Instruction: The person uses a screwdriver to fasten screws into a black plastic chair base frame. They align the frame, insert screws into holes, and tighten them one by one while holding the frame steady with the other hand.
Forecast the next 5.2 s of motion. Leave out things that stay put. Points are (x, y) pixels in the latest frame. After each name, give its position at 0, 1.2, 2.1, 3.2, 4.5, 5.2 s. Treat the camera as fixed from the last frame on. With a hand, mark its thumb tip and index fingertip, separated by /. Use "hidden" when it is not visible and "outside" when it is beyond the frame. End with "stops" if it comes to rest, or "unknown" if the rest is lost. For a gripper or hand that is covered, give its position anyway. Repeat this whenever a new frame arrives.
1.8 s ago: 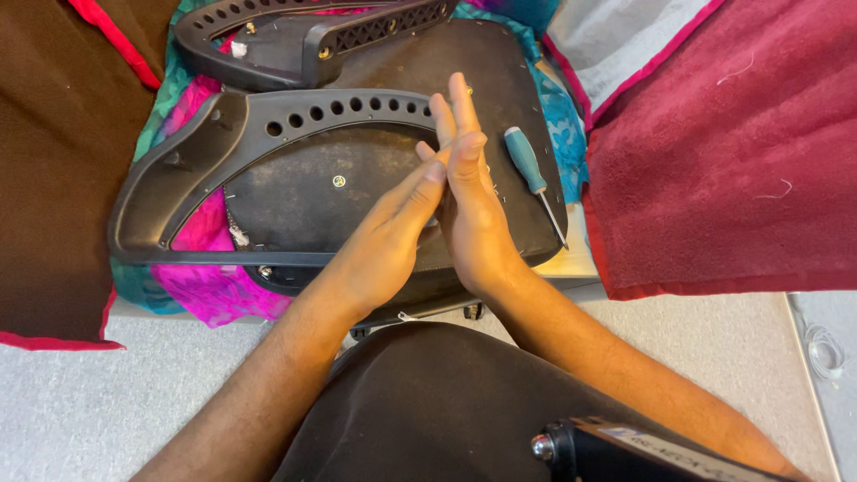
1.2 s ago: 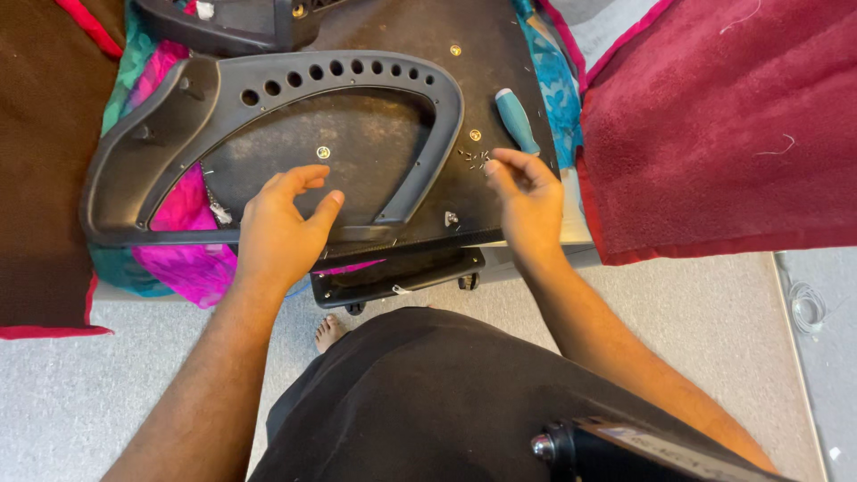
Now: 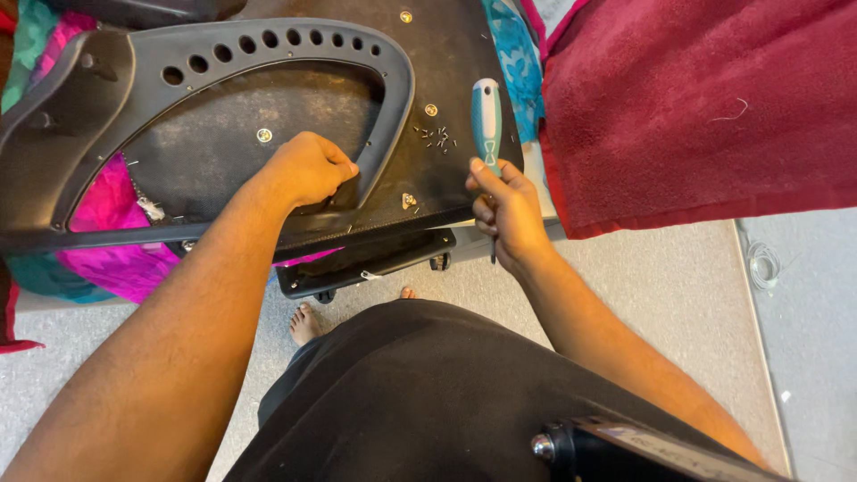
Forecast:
teal and white screwdriver: (489, 145) (411, 151) (417, 150) (493, 120) (462, 131) (411, 132)
left hand: (353, 174)/(346, 174) (374, 147)/(374, 147) (371, 189)/(366, 195) (358, 192)/(346, 193) (350, 186)/(349, 185) (346, 177)/(349, 179)
right hand: (477, 163)/(479, 172) (377, 169)/(404, 167) (387, 175)/(411, 172) (472, 136)/(478, 137) (473, 146)/(472, 130) (403, 157)/(406, 153)

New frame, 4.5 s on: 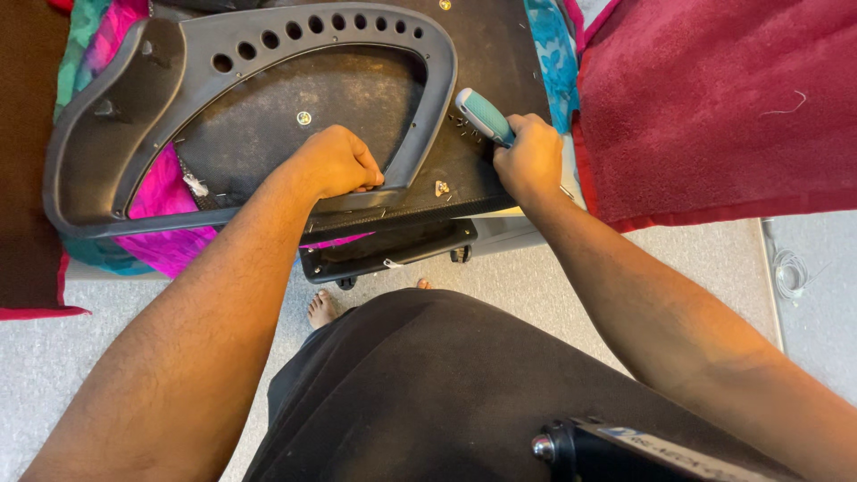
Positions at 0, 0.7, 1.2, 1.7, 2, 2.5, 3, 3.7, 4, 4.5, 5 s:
teal and white screwdriver: (498, 130) (452, 130) (414, 147) (500, 135) (500, 138) (499, 135) (500, 133) (500, 133) (499, 132) (501, 126) (423, 94)
small dark screw: hidden hidden hidden (358, 169) (362, 172) (370, 177) (378, 182) stops
left hand: (376, 180)/(375, 179) (373, 171)/(375, 172) (371, 163)/(376, 166) (346, 159)/(347, 152) (350, 174)/(355, 169) (349, 175)/(352, 166) (368, 176)/(373, 177) (379, 184)/(379, 181) (381, 184)/(376, 178) (366, 177)/(370, 179) (369, 183)/(375, 184)
right hand: (502, 142)/(502, 126) (431, 152)/(434, 148) (405, 172)/(406, 157) (477, 145)/(483, 143) (477, 146)/(481, 147) (475, 143)/(481, 144) (472, 138)/(479, 139) (476, 143)/(482, 143) (476, 144)/(481, 145) (500, 125)/(488, 111) (410, 121)/(429, 71)

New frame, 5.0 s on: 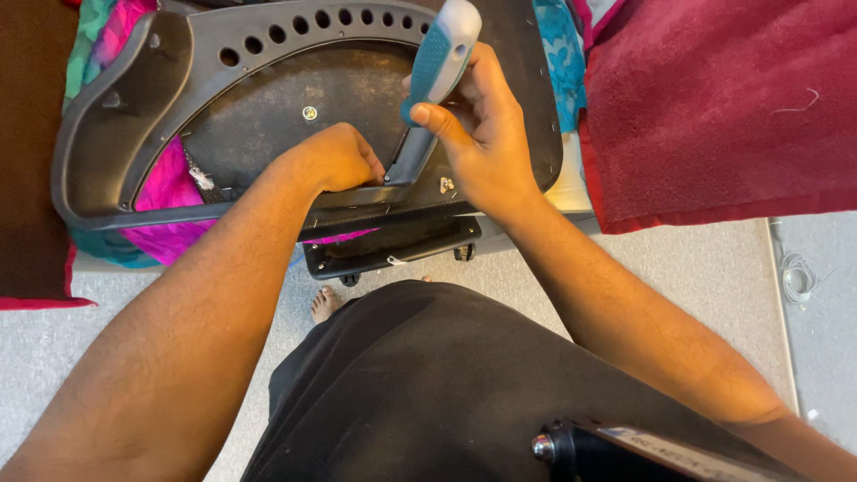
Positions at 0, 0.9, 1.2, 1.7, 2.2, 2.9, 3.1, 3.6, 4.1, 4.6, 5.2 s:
teal and white screwdriver: (427, 87) (409, 105) (406, 107) (396, 113) (389, 111) (403, 121) (411, 108) (405, 119) (406, 118) (396, 121) (395, 122)
left hand: (373, 179)/(378, 179) (373, 180)/(379, 180) (375, 176)/(379, 182) (376, 178)/(381, 182) (376, 175)/(380, 185) (385, 165)/(378, 172) (394, 165)/(397, 180) (387, 169)/(394, 174) (391, 173)/(397, 176) (393, 170)/(393, 174) (386, 172)/(392, 176)
right hand: (414, 114)/(433, 64) (392, 134)/(422, 67) (388, 135)/(430, 47) (398, 112)/(392, 43) (374, 120)/(361, 59) (387, 138)/(389, 81) (395, 125)/(402, 62) (400, 131)/(398, 65) (405, 121)/(396, 58) (386, 131)/(379, 79) (395, 110)/(385, 59)

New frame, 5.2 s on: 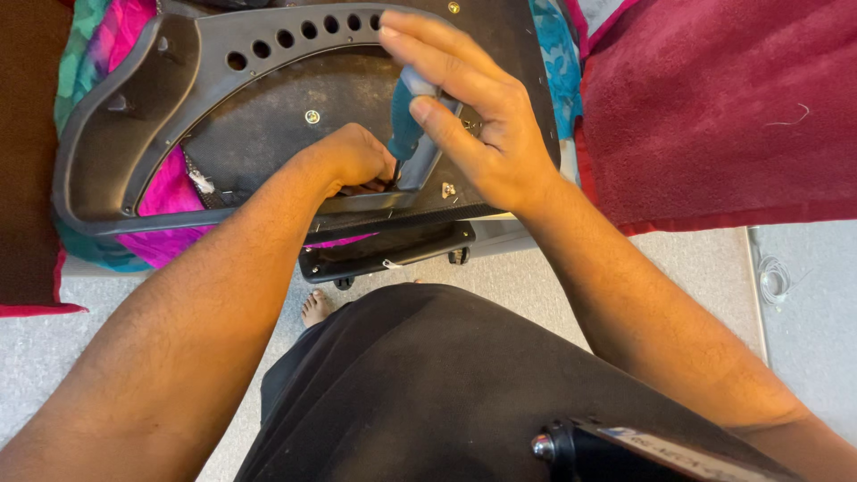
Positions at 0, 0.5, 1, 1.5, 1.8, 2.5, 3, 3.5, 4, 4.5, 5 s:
teal and white screwdriver: (407, 120) (413, 124) (408, 122) (412, 124) (403, 128) (412, 125) (414, 122) (402, 126) (411, 129) (401, 143) (376, 144)
left hand: (389, 173)/(395, 177) (393, 171)/(391, 177) (394, 175)/(392, 179) (392, 171)/(392, 175) (391, 177)/(392, 180) (392, 177)/(391, 183) (392, 174)/(395, 178) (396, 178)/(395, 181) (393, 176)/(396, 179) (394, 177)/(391, 182) (408, 168)/(410, 164)
right hand: (407, 109)/(399, 60) (387, 125)/(387, 68) (396, 123)/(393, 68) (412, 126)/(404, 77) (409, 129)/(394, 78) (395, 129)/(392, 77) (406, 134)/(406, 75) (408, 135)/(398, 61) (413, 138)/(401, 78) (398, 161)/(387, 106) (382, 166)/(369, 106)

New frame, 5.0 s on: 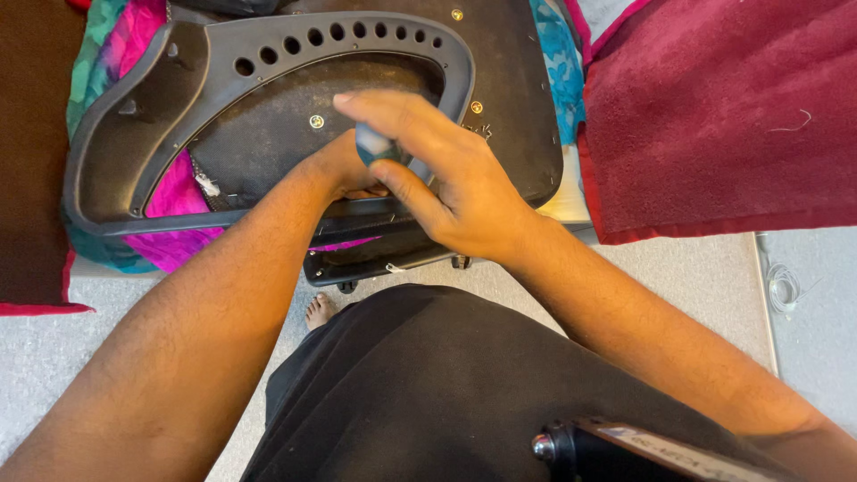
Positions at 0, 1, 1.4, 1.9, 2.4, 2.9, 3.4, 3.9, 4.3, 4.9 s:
teal and white screwdriver: (379, 147) (395, 146) (396, 145) (422, 128) (433, 122) (418, 136) (405, 136) (392, 146) (399, 139) (424, 119)
left hand: (411, 170)/(412, 166) (398, 180)/(393, 184) (400, 182)/(394, 187) (395, 177)/(399, 179) (396, 178)/(400, 180) (400, 182)/(397, 184) (398, 182)/(390, 184) (403, 174)/(402, 172) (404, 179)/(399, 182) (396, 178)/(403, 179)
right hand: (384, 169)/(372, 110) (385, 163)/(377, 105) (397, 161)/(389, 106) (419, 140)/(418, 73) (412, 129)/(433, 74) (397, 144)/(393, 84) (401, 152)/(383, 92) (371, 169)/(363, 118) (400, 152)/(383, 99) (415, 131)/(419, 58)

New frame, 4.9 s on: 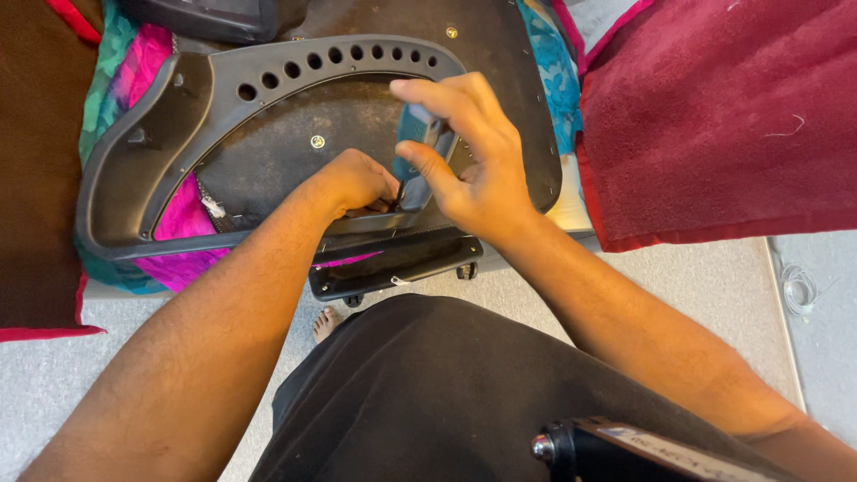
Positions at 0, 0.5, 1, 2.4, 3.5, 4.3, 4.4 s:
teal and white screwdriver: (414, 138) (401, 153) (397, 148) (392, 154) (390, 145) (404, 142) (397, 143)
right hand: (406, 150)/(406, 81) (392, 169)/(383, 116) (377, 161)/(369, 110) (365, 167)/(349, 115) (381, 173)/(367, 118) (378, 160)/(385, 98) (394, 166)/(389, 101)

